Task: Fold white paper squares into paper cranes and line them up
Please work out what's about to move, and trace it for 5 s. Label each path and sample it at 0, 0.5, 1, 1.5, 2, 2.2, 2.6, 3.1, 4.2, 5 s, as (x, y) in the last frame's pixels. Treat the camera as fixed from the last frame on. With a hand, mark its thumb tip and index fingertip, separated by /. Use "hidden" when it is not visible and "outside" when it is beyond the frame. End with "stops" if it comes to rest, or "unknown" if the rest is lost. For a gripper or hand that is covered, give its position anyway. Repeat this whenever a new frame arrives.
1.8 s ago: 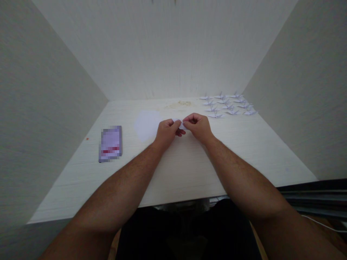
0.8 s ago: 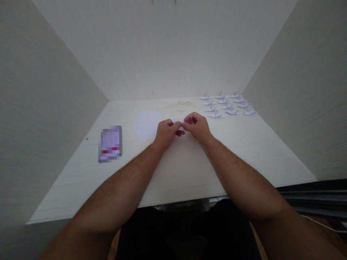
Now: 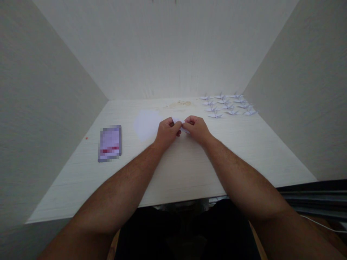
left hand: (181, 123)/(180, 127) (180, 123)/(179, 125) (181, 123)/(176, 126) (180, 121)/(179, 125) (178, 119)/(176, 124) (180, 121)/(177, 125) (181, 123)/(177, 124) (184, 122)/(176, 128) (176, 116)/(181, 122) (182, 124)/(181, 126)

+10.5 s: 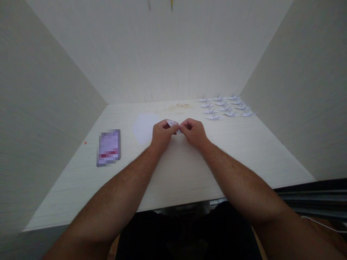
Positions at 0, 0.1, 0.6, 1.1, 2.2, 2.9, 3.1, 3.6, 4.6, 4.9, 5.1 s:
left hand: (179, 125)/(178, 125) (179, 125)/(177, 125) (175, 122)/(176, 125) (178, 124)/(177, 125) (180, 128)/(178, 126) (180, 127)/(176, 124) (180, 127)/(179, 126) (175, 122)/(171, 122) (181, 126)/(180, 130) stops

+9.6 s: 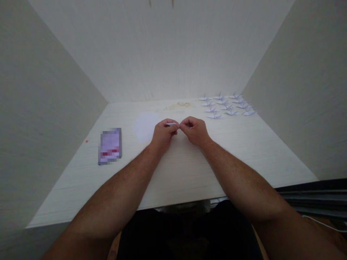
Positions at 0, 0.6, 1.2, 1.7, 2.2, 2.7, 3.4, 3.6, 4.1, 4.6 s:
partly folded white paper crane: (174, 124) (174, 124) (174, 125) (175, 124) (175, 122) (178, 120) stops

